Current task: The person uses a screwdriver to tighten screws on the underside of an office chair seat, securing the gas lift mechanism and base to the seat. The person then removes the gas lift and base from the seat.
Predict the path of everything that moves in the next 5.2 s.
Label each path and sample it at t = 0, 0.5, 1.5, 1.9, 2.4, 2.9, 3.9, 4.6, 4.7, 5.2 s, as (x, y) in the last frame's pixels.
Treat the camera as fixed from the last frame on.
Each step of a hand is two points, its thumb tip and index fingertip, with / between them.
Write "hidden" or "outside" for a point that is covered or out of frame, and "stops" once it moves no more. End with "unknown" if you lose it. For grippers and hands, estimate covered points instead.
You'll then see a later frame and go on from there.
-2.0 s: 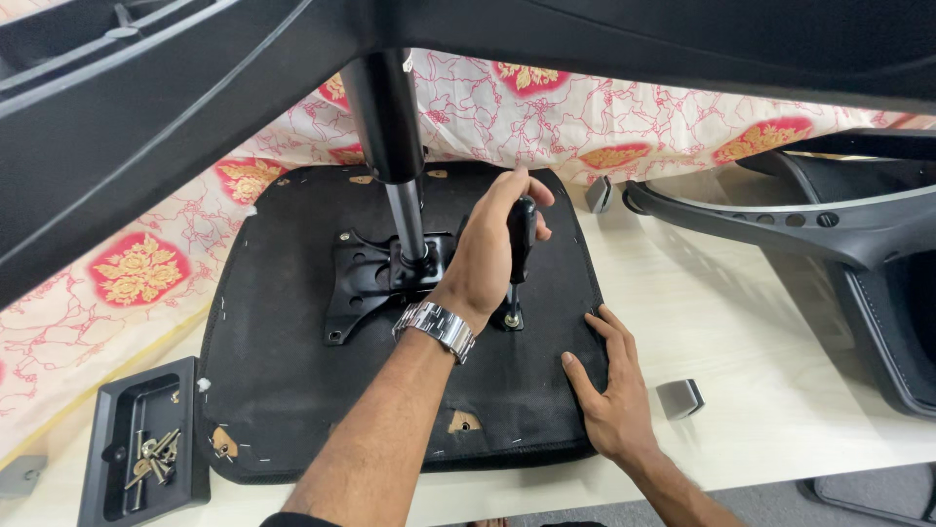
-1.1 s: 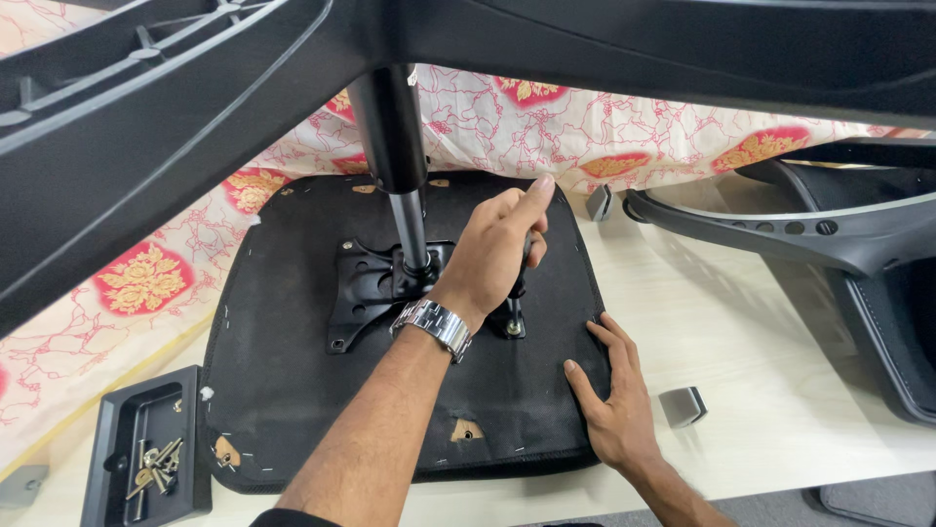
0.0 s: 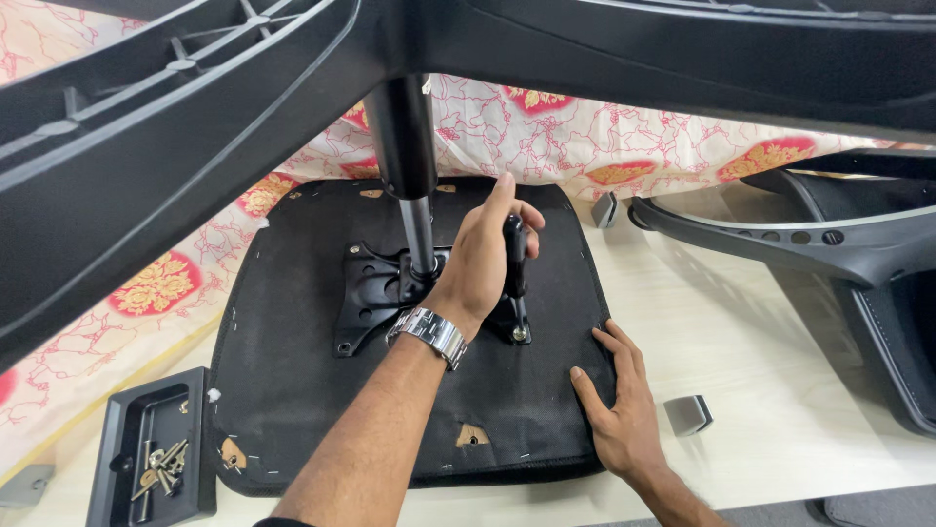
black-handled screwdriver: (516, 275) (525, 278) (548, 283) (530, 260) (495, 278) (541, 278) (530, 286) (555, 291) (558, 293) (581, 274)
left hand: (507, 182)/(538, 235) (559, 216)/(516, 238) (564, 224)/(577, 257) (564, 248)/(514, 266) (546, 252)/(534, 281) (584, 269)/(541, 280) (530, 242)/(560, 255) (586, 231)/(517, 280) (586, 230)/(519, 281) (481, 304)/(469, 325)
right hand: (576, 370)/(597, 334) (576, 372)/(599, 334) (576, 371)/(596, 332) (577, 372)/(597, 334) (578, 374)/(599, 334) (578, 373)/(599, 334) (580, 373)/(601, 335) (551, 363)/(580, 324) (538, 355)/(564, 293) (591, 263)/(611, 218)

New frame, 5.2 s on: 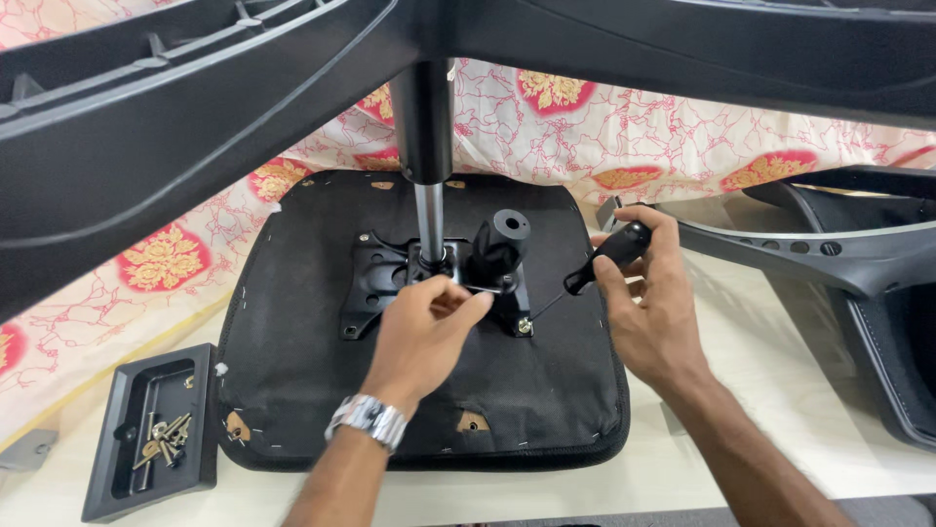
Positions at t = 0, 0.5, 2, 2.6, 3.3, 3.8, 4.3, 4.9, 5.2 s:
black-handled screwdriver: (588, 272) (597, 284) (618, 311) (610, 301) (617, 314) (630, 311) (673, 321) (554, 355) (556, 352)
brass screw: (525, 325) (525, 325) (525, 325) (525, 325) (525, 325) (525, 325) (525, 325) (524, 349) (525, 348)
left hand: (488, 297)/(475, 318) (432, 414)/(374, 344) stops
right hand: (598, 262)/(619, 219) (614, 251)/(618, 227) (662, 279)/(668, 282) (648, 281)/(654, 277) (651, 286)/(660, 285) (675, 269)/(679, 270) (617, 308)/(631, 332) (520, 357)/(535, 352) (537, 347)/(541, 349)

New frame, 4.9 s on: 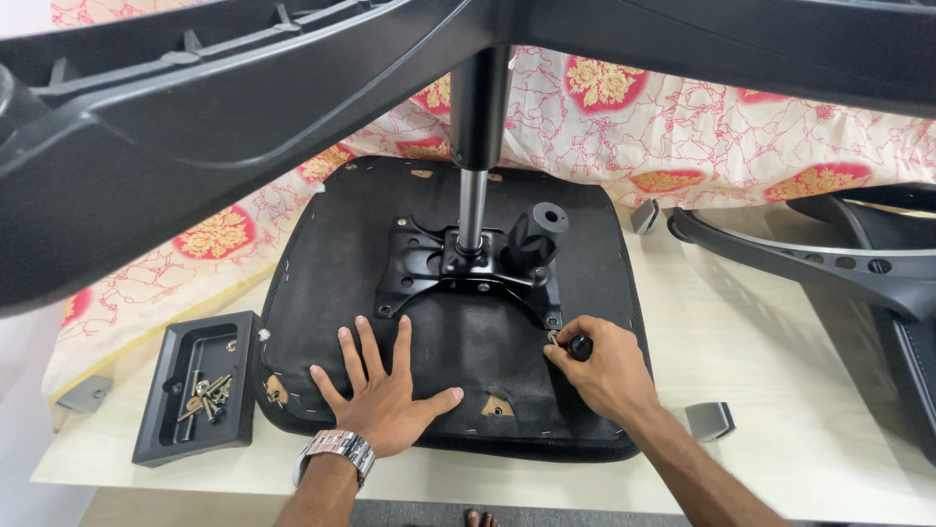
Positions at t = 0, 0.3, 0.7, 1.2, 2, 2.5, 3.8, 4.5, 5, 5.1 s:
black-handled screwdriver: (581, 350) (583, 346) (577, 341) (575, 334) (558, 387) (457, 374) (410, 388) (592, 387) (561, 239) (557, 236)
black star chair base with gas lift: (487, 21) (487, 21) (487, 21) (487, 21) (488, 7) (463, 17) (463, 17) (463, 17) (463, 17) (470, 22)
brass screw: (554, 340) (555, 339) (551, 337) (556, 336) (499, 319) (388, 310) (348, 331) (269, 341) (221, 347) (221, 347)
brass washer: (553, 335) (553, 335) (556, 334) (559, 333) (505, 319) hidden (231, 355) stops
left hand: (460, 396)/(401, 322) (461, 397)/(402, 322) (461, 396)/(402, 323) (490, 158)/(407, 109) (415, 78)/(427, 76) (378, 314)/(383, 311) (326, 345)/(334, 338) (261, 353)/(234, 360) (324, 406)/(252, 403) (327, 406)/(246, 390)
right hand: (547, 349)/(561, 345) (564, 341)/(568, 343) (550, 339)/(560, 336) (544, 340)/(554, 342) (484, 327)/(490, 335) (380, 315)/(385, 323) (315, 332)/(332, 346) (515, 332)/(521, 338) (515, 249)/(533, 203) (512, 246)/(529, 207)

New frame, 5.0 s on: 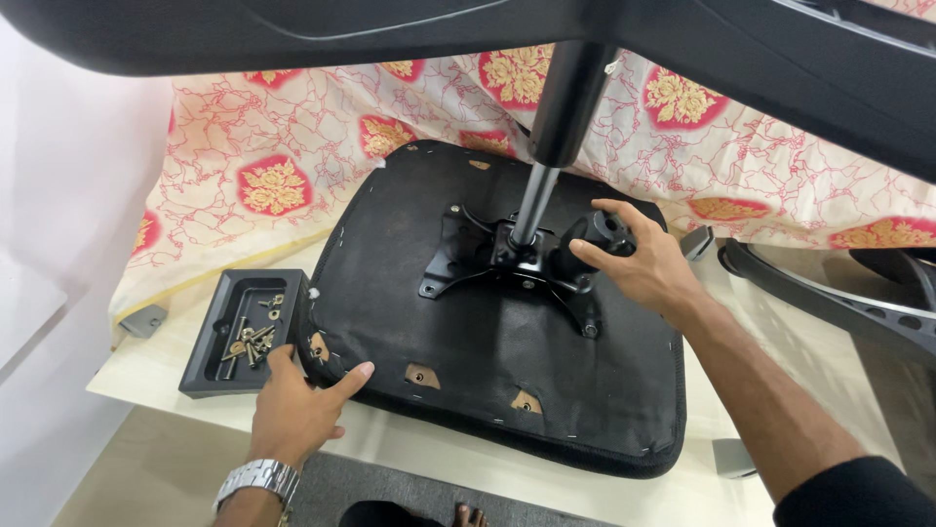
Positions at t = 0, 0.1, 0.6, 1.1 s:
black-handled screwdriver: (622, 246) (617, 243) (615, 304) (629, 375)
black chair seat with tilt mechanism: (497, 300) (500, 303) (488, 300) (470, 289)
black star chair base with gas lift: (600, 18) (602, 19) (601, 21) (574, 36)
left hand: (371, 368)/(300, 355) (373, 369)/(297, 343) (373, 371)/(296, 319) (360, 371)/(287, 293)
right hand: (575, 249)/(597, 208) (571, 246)/(592, 211) (575, 304)/(639, 238) (581, 366)/(660, 389)

